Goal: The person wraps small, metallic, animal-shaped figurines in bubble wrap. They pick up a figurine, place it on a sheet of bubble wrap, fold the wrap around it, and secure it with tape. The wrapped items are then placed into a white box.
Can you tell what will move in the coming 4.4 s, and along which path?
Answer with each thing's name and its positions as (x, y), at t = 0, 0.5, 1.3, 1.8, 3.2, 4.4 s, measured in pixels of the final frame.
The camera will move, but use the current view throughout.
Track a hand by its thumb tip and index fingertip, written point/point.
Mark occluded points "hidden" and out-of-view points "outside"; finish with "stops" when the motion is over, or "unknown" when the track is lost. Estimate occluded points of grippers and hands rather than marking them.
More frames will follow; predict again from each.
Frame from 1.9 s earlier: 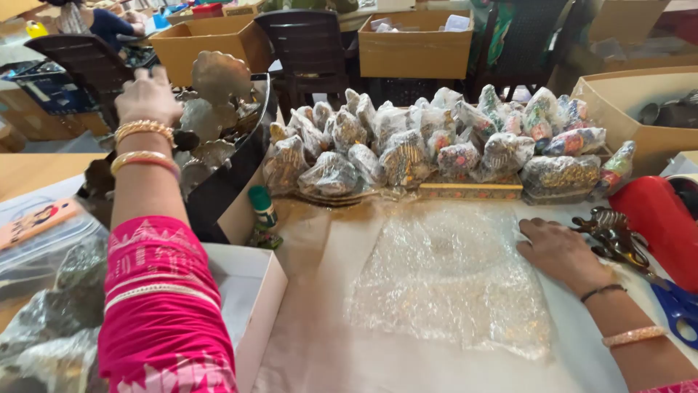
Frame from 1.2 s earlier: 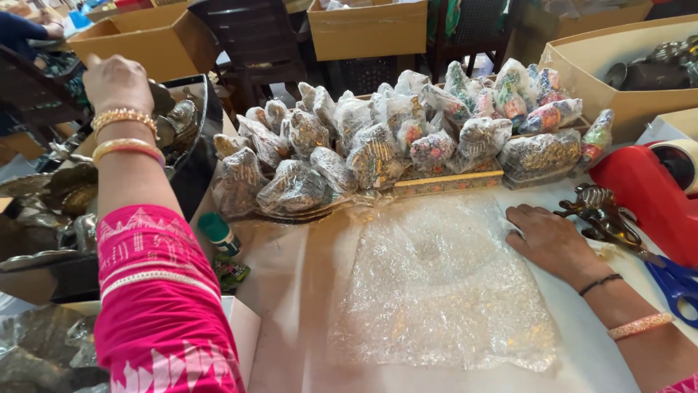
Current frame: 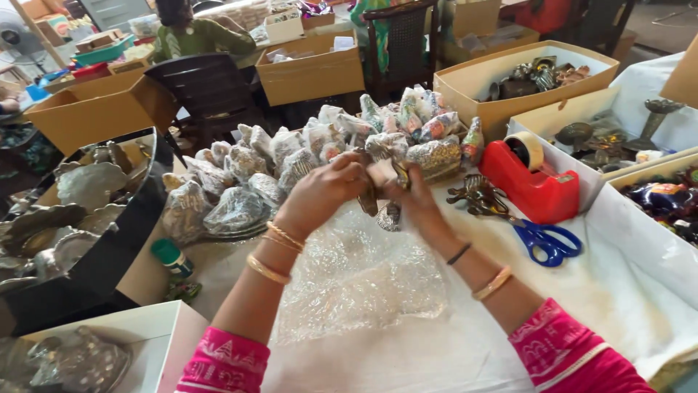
metal peacock figurine: (377, 196) (359, 207) (365, 242) (381, 244) (348, 198) (332, 196)
cream wiping cloth: (382, 172) (372, 209) (344, 218) (351, 218) (335, 229) (371, 201)
left hand: (351, 187)/(364, 183) (364, 211)/(363, 199) (339, 204)/(372, 211) (364, 215)/(381, 218) (328, 198)/(346, 202) (301, 194)/(321, 197)
right hand: (389, 184)/(397, 171) (374, 198)/(379, 193) (373, 234)/(349, 209) (358, 218)/(346, 194) (363, 237)/(344, 225) (377, 208)/(400, 213)

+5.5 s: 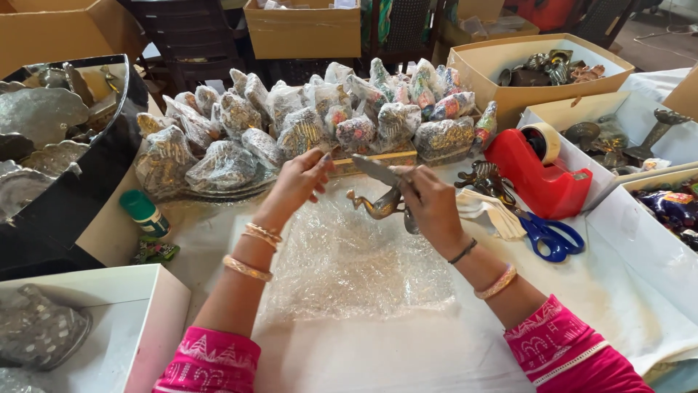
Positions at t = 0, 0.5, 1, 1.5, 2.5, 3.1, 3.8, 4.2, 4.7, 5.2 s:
metal peacock figurine: (385, 191) (354, 198) (356, 225) (362, 230) (364, 219) (367, 216) (360, 213) stops
bubble wrap sheet: (360, 260) (357, 263) (358, 263) (364, 265) (372, 256) (376, 251) (370, 249) (376, 253) (401, 252) (406, 252)
left hand: (328, 160)/(333, 173) (307, 209)/(318, 204) (302, 200)/(279, 200) (316, 174)/(307, 178) (357, 198)/(360, 180) (366, 213)/(364, 181) (349, 205)/(351, 178) (294, 242)/(286, 227) (339, 184)/(333, 184) (369, 178)/(351, 178)
right hand: (401, 180)/(399, 171) (374, 221)/(347, 205) (371, 249)/(363, 219) (367, 211)/(369, 194) (381, 189)/(379, 190) (373, 191)/(379, 185) (361, 208)/(355, 177) (360, 210)/(359, 204) (358, 211)/(358, 205) (367, 220)/(366, 181)

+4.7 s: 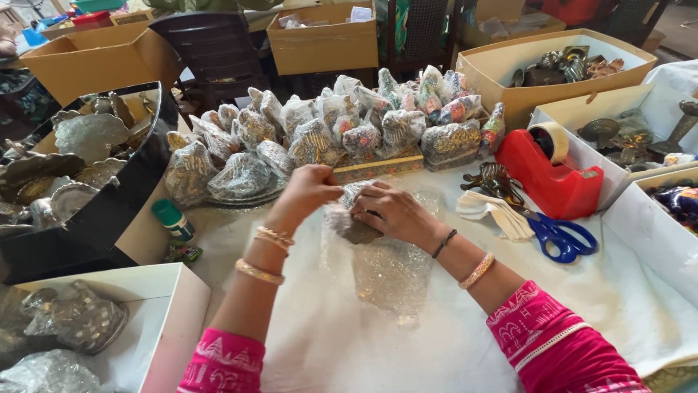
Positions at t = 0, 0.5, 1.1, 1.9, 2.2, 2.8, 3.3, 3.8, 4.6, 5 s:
metal peacock figurine: (356, 218) (357, 220) (360, 218) (359, 216) (376, 217) (369, 221) (376, 223) (377, 223) (370, 218) (371, 219)
bubble wrap sheet: (382, 257) (386, 258) (388, 259) (387, 264) (386, 227) (378, 223) (392, 226) (394, 231) (387, 228) (387, 234)
left hand: (341, 192)/(336, 192) (368, 185)/(352, 186) (350, 213)/(351, 198) (355, 209)/(362, 205) (353, 212)/(367, 214) (369, 224)/(362, 214) (364, 214)/(368, 192) (366, 217)/(373, 199) (349, 229)/(337, 203) (363, 221)/(351, 203)
right hand: (356, 218)/(356, 211) (366, 226)/(363, 189) (372, 215)/(371, 202) (359, 238)/(372, 219) (370, 269)/(361, 258) (376, 209)/(382, 198) (374, 211)/(379, 188) (369, 220)/(362, 177) (368, 225)/(357, 183) (367, 227)/(361, 186)

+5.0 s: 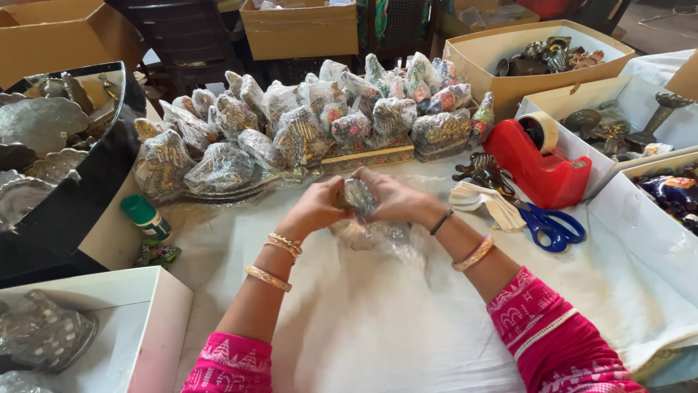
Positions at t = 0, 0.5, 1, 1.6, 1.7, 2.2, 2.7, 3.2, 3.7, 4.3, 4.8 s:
left hand: (355, 215)/(342, 196) (349, 211)/(335, 207) (351, 220)/(336, 206) (348, 236)/(336, 204) (353, 237)/(342, 198) (356, 237)/(341, 203) (361, 227)/(342, 195) (370, 235)/(344, 194) (356, 217)/(351, 202) (353, 234)/(347, 195) (363, 226)/(349, 196)
right hand: (362, 221)/(353, 179) (366, 223)/(363, 174) (366, 223)/(363, 175) (368, 225)/(366, 175) (364, 224)/(365, 173) (364, 223)/(366, 179) (365, 220)/(366, 174) (367, 220)/(368, 176) stops

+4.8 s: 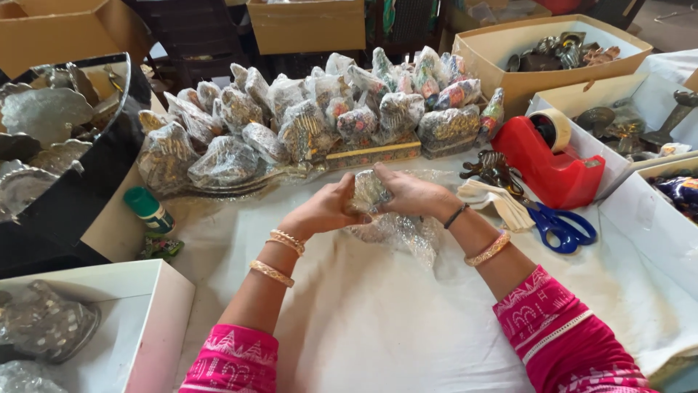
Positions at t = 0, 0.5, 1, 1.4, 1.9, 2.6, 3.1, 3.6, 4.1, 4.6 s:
metal peacock figurine: (373, 206) (374, 207) (381, 213) stops
bubble wrap sheet: (392, 223) (392, 224) (394, 223) (396, 212) (395, 210) (397, 205) (395, 199) (394, 210) stops
left hand: (370, 221)/(356, 191) (375, 218)/(375, 163) (366, 217)/(385, 172) (366, 219)/(388, 174) (371, 218)/(400, 195) (370, 223)/(397, 198) (369, 222)/(398, 199) (370, 220)/(394, 197) (364, 217)/(388, 194) (368, 216)/(390, 200)
right hand: (377, 214)/(377, 176) (376, 214)/(378, 173) (391, 241)/(419, 218) (398, 192)/(409, 186) (405, 190)/(407, 182) (411, 151)/(407, 152) (403, 159)/(393, 154) (398, 193)/(398, 186) (407, 209)/(392, 202) (394, 207)/(383, 177)

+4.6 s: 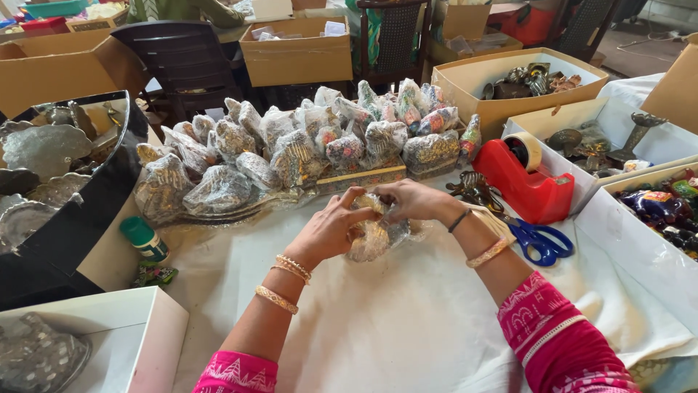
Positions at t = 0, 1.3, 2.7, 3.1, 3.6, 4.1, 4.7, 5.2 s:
right hand: (383, 226)/(372, 196) (373, 232)/(377, 204) (376, 210)/(375, 185) (411, 201)/(401, 190) (421, 208)/(426, 199) (393, 214)/(396, 214) (390, 217)/(387, 200) (392, 205)/(382, 201)

